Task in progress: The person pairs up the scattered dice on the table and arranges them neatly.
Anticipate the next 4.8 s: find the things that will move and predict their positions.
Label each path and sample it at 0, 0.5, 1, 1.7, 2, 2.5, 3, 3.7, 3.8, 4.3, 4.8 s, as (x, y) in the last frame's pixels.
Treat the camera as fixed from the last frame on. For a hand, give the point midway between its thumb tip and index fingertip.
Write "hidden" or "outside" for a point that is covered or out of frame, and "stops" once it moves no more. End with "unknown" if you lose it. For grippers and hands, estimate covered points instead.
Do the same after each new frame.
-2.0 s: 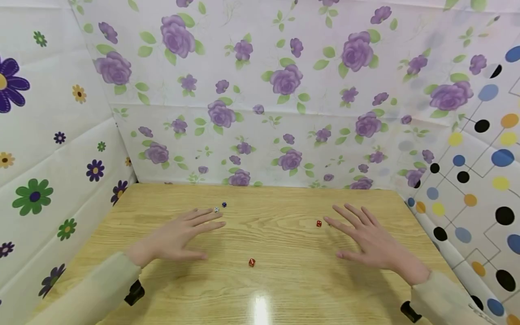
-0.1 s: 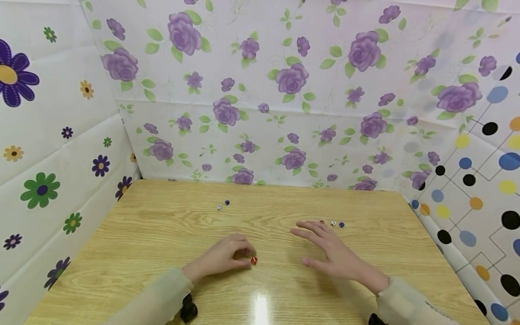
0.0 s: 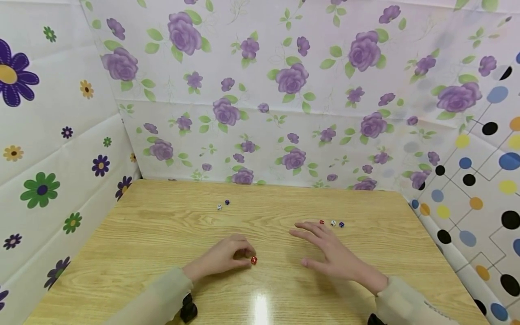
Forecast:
red die: (254, 261) (254, 261) (256, 262) (262, 268) stops
left hand: (251, 257) (251, 258) (254, 261) (260, 266) stops
right hand: (292, 243) (290, 246) (285, 251) (273, 262) (267, 267) stops

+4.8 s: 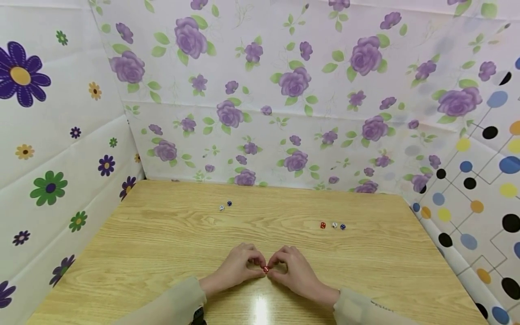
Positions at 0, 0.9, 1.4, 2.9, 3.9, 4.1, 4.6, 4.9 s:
red die: (323, 225) (323, 225) (323, 225) (299, 240) (281, 259) (278, 263) (273, 270) (272, 270)
right hand: (265, 268) (303, 227) (313, 223) (295, 239) (278, 257) (276, 261) (270, 267) (269, 268)

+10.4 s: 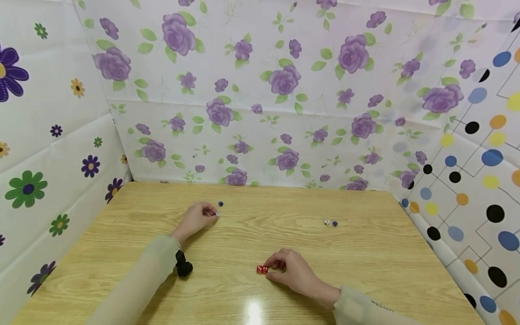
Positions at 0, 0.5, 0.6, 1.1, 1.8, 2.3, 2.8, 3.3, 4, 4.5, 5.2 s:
white die: (218, 214) (227, 222) (230, 223) (239, 230) (250, 244) (252, 249) (255, 253) (257, 253) stops
left hand: (216, 214) (225, 223) (228, 223) (237, 230) (248, 244) (249, 248) (252, 252) (255, 253) stops

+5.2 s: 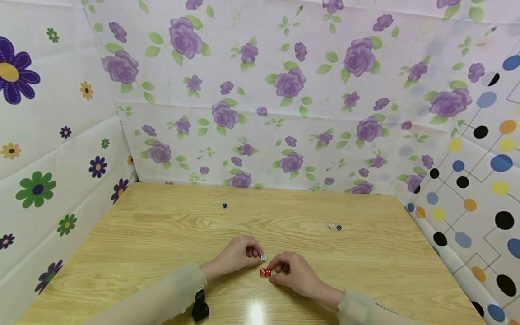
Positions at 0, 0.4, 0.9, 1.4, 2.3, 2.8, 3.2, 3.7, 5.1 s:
white die: (331, 226) (331, 226) (331, 226) (330, 226) (329, 226) (316, 231) (306, 236) (294, 245) (274, 257)
right hand: (265, 271) (266, 271) (286, 245) (318, 221) (324, 225) (312, 231) (301, 235) (290, 245) (270, 256)

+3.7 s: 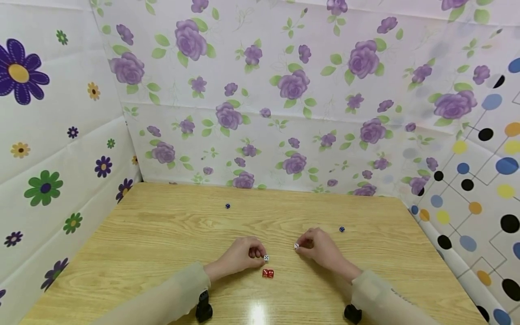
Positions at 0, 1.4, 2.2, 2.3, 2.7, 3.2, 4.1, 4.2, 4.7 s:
white die: (297, 246) (277, 258) (272, 258) stops
right hand: (292, 246) (273, 257) (269, 258) stops

